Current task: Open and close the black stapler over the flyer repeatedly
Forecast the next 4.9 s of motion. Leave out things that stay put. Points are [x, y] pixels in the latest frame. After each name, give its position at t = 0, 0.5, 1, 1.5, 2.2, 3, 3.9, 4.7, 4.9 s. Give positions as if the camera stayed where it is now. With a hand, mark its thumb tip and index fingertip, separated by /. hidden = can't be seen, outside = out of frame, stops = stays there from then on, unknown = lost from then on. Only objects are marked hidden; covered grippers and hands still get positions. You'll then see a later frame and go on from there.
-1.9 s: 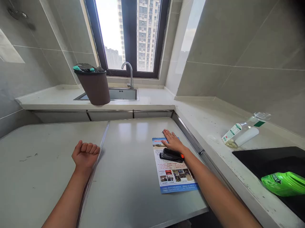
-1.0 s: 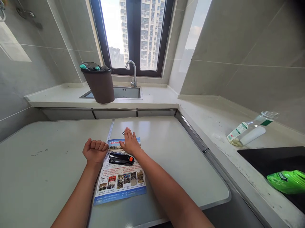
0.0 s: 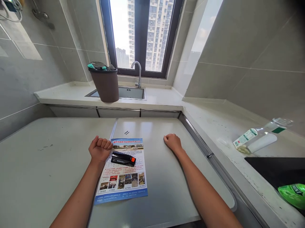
black stapler: [123, 159] [123, 159] [125, 158] [152, 155] stops
blue and white printed flyer: [122, 169] [122, 169] [126, 168] [154, 164] [155, 164] stops
left hand: [99, 135]/[98, 147] [100, 134]/[98, 147] [103, 135]/[100, 146] [118, 138]/[111, 149] [141, 163]/[144, 153] [140, 162]/[144, 154] [143, 160]/[143, 155] stops
right hand: [165, 136]/[167, 141] [156, 138]/[158, 144] [127, 165]/[125, 158] [154, 162]/[152, 155] [153, 160]/[152, 155] [153, 160]/[151, 153] [155, 153]/[152, 145] [165, 149]/[174, 152] [165, 149]/[174, 152]

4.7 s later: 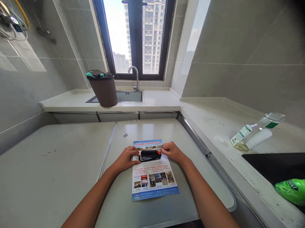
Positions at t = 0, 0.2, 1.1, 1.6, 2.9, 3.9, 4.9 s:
left hand: [141, 162]/[140, 158] [141, 162]/[140, 158] [140, 156]/[140, 153] [134, 145]/[139, 147] [136, 150]/[141, 143] [123, 142]/[125, 147] [126, 142]/[126, 146]
right hand: [162, 150]/[171, 152] [162, 150]/[170, 152] [150, 158]/[148, 153] [150, 155]/[142, 154] [149, 152]/[147, 145] [171, 131]/[170, 131] [169, 140]/[171, 136]

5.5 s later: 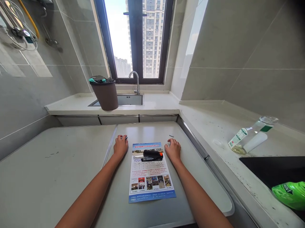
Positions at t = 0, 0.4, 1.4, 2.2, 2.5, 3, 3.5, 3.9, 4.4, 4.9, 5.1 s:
black stapler: [152, 155] [152, 155] [152, 155] [152, 155] [152, 155] [152, 155] [152, 155] [152, 155] [147, 159] [167, 143] [168, 143]
strip of staples: [126, 137] [129, 148] [140, 154] [139, 155] hidden hidden hidden hidden hidden hidden hidden
left hand: [127, 140]/[127, 137] [129, 146]/[130, 148] [142, 158]/[140, 157] [141, 158]/[142, 158] [136, 159]/[138, 158] [135, 158]/[137, 156] [135, 158]/[135, 155] [135, 157]/[136, 156] [140, 158]/[141, 157] [140, 157]/[139, 148] [138, 156]/[139, 151]
right hand: [168, 145]/[167, 143] [168, 145]/[167, 143] [168, 145]/[167, 144] [168, 145]/[167, 144] [165, 142]/[166, 147] outside unknown

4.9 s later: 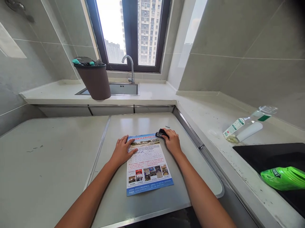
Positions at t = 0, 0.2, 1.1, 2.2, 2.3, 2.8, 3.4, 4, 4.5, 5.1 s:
black stapler: [163, 134] [164, 134] [161, 138] [153, 142] [153, 143] [151, 143] [158, 137] [142, 145] [140, 150] [159, 146]
blue and white printed flyer: [146, 161] [144, 162] [137, 166] [137, 165] [138, 166] [137, 166] [139, 164] [139, 165] [139, 165] [160, 160]
left hand: [136, 149]/[135, 140] [134, 148]/[135, 142] [124, 139]/[126, 140] [123, 140]/[126, 140] [123, 140]/[125, 140] [123, 140]/[125, 140] [124, 140]/[126, 139] [124, 142]/[126, 137] [121, 140]/[124, 137] [121, 141]/[123, 138]
right hand: [165, 134]/[162, 129] [166, 134]/[163, 129] [162, 140]/[157, 135] [154, 144]/[146, 139] [154, 144]/[146, 139] [156, 145]/[145, 141] [162, 140]/[157, 131] [145, 148]/[144, 142] [141, 154]/[139, 147] [160, 150]/[157, 144]

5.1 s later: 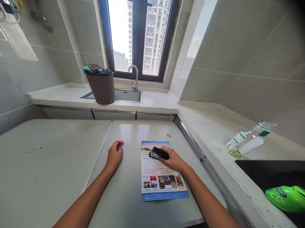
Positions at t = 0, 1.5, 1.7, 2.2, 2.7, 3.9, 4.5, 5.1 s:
black stapler: [160, 154] [171, 152] [171, 152] [171, 152] [171, 152] [117, 159] stops
blue and white printed flyer: [161, 169] [172, 163] [172, 163] [172, 163] [172, 163] [115, 177] stops
strip of staples: [169, 136] [169, 136] [169, 136] [169, 135] [168, 135] [118, 139] stops
left hand: [121, 146]/[124, 144] [92, 140]/[91, 151] stops
right hand: [161, 159]/[159, 152] [180, 139]/[178, 139] [172, 137]/[172, 137] [169, 140]/[169, 137] [168, 140]/[166, 137] [121, 144]/[117, 141] [130, 150]/[130, 150] [130, 153]/[130, 152]

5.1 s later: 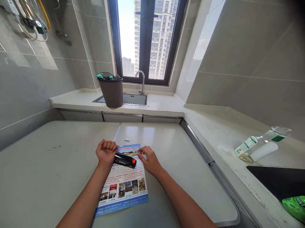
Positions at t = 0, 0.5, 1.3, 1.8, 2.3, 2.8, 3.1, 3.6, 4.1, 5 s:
black stapler: [125, 160] [125, 160] [125, 160] [131, 160] [153, 162] [151, 162] stops
blue and white printed flyer: [123, 177] [123, 177] [123, 177] [128, 177] [154, 179] stops
left hand: [106, 140]/[104, 150] [106, 140]/[104, 150] [106, 140]/[104, 150] [107, 140]/[104, 150] [139, 155]/[137, 157] [140, 158]/[141, 157] [140, 160]/[139, 161] [139, 167]/[141, 162] [141, 168]/[142, 162] [141, 165]/[139, 162]
right hand: [138, 154]/[138, 153] [135, 167]/[131, 159] [131, 168]/[131, 160] [137, 169]/[137, 162] [160, 171]/[157, 162] [156, 169]/[155, 160] [164, 160]/[161, 161] [165, 159]/[168, 168] [164, 160]/[170, 167] [152, 168]/[150, 159]

